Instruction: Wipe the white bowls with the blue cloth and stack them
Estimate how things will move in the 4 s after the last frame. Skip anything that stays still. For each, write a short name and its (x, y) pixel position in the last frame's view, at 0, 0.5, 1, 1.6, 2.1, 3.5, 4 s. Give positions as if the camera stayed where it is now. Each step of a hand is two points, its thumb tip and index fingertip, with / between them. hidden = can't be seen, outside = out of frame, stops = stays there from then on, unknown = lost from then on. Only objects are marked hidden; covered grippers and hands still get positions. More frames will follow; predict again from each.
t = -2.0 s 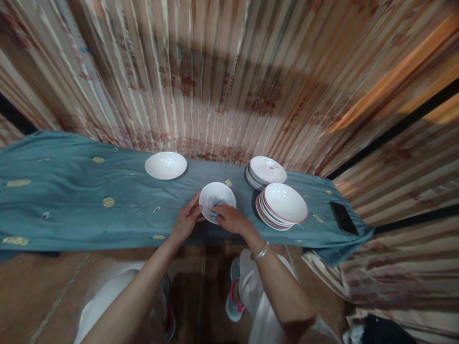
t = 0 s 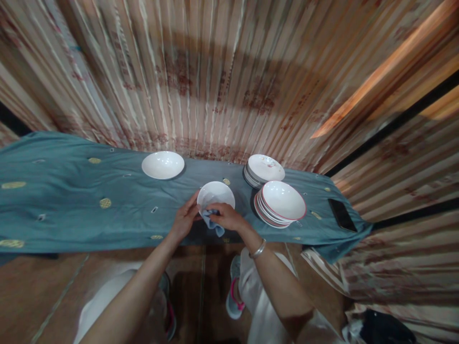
blue cloth: (212, 220) (204, 210) (213, 197) (225, 197) (224, 205) (209, 200) (215, 202)
right hand: (211, 217)/(203, 215) (205, 203)/(198, 196) (217, 189)/(212, 182) (232, 194)/(232, 191) (234, 207)/(234, 208) (212, 197)/(208, 190) (220, 199)/(216, 195)

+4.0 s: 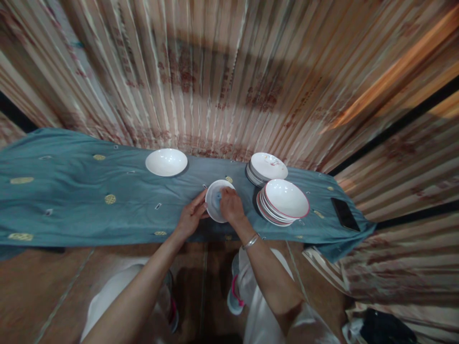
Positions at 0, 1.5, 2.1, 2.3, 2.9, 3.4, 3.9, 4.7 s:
white bowl with red flower pattern: (221, 201) (219, 199) (216, 199) (210, 195) (210, 195) (209, 196) (218, 204) (211, 204)
blue cloth: (217, 200) (214, 202) (226, 215) (232, 212) (235, 208) (236, 205) (226, 192) (219, 189)
left hand: (210, 203)/(209, 190) (208, 203)/(205, 190) (202, 202)/(199, 190) (198, 202)/(194, 192) (216, 214)/(221, 212) (218, 204)/(221, 206) (215, 199)/(212, 199) (205, 198)/(206, 200)
right hand: (223, 196)/(219, 192) (218, 206)/(214, 202) (222, 210)/(217, 211) (229, 205)/(225, 208) (235, 200)/(228, 198) (237, 197)/(230, 192) (228, 197)/(219, 187) (220, 188)/(214, 178)

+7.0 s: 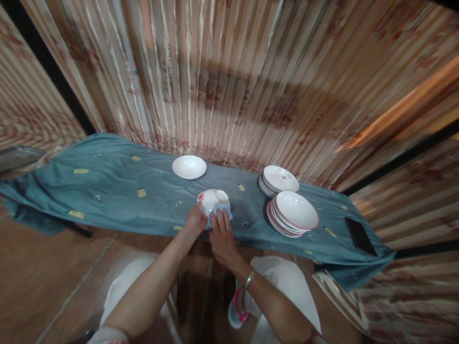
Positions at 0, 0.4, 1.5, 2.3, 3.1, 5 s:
blue cloth: (220, 210) (208, 204) (211, 193) (229, 209) (223, 215) (198, 198)
right hand: (213, 232)/(212, 214) (208, 223)/(196, 212) (208, 186)/(209, 193) (231, 205)/(227, 199) (218, 225)/(226, 209) (194, 209)/(193, 211)

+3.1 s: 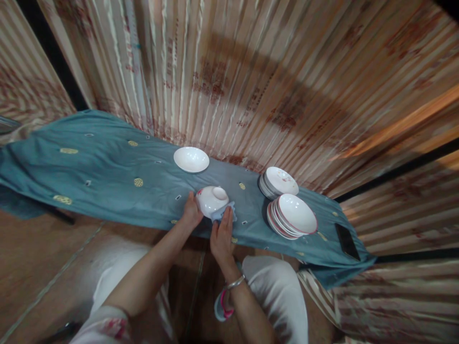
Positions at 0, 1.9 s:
blue cloth: (223, 212) (200, 193)
right hand: (217, 222)/(227, 207) (195, 204)/(193, 206)

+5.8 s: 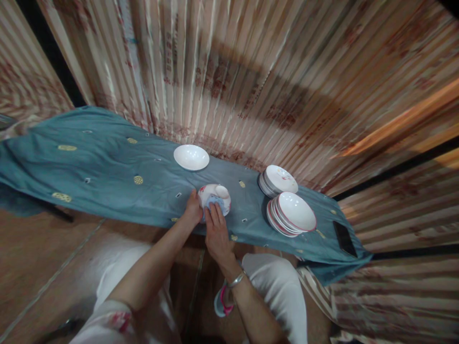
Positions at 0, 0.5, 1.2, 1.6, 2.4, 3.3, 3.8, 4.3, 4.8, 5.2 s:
blue cloth: (214, 203) (204, 192) (208, 188) (214, 186) (225, 200) (222, 192) (217, 195) (220, 197) (211, 191) (222, 188)
right hand: (210, 226)/(204, 208) (200, 207)/(196, 205) (207, 190)/(202, 192) (218, 184)/(212, 184) (230, 201)/(228, 192) (226, 195)/(222, 189) (222, 200)/(214, 193) (220, 209)/(212, 199) (214, 190)/(210, 190) (227, 187)/(222, 190)

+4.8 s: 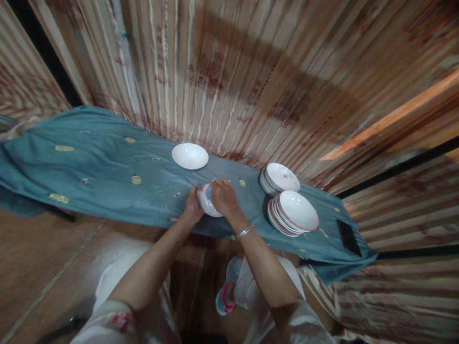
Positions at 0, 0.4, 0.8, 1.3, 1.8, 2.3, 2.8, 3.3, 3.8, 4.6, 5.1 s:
white bowl with red flower pattern: (213, 201) (214, 200) (214, 200) (216, 197) (220, 196) (236, 193) (231, 199) (232, 204) stops
blue cloth: (210, 190) (221, 188) (227, 202) (218, 206) (217, 223) (249, 216) (253, 216) (255, 216) (242, 202) (225, 210) (234, 213)
left hand: (195, 187)/(209, 183) (195, 187)/(209, 183) (197, 187)/(208, 184) (205, 190)/(209, 186) (220, 192)/(216, 188) (238, 203)/(238, 198) (230, 214)/(235, 213) (230, 223)/(237, 211) (237, 221)/(212, 188) (237, 224)/(223, 196) (237, 225)/(223, 195)
right hand: (213, 189)/(209, 190) (227, 186)/(221, 189) (230, 201)/(228, 194) (215, 220)/(213, 204) (224, 226)/(215, 219) (251, 214)/(248, 210) (255, 213)/(253, 210) (258, 214)/(254, 210) (247, 204)/(246, 196) (226, 211)/(223, 212) (237, 212)/(235, 210)

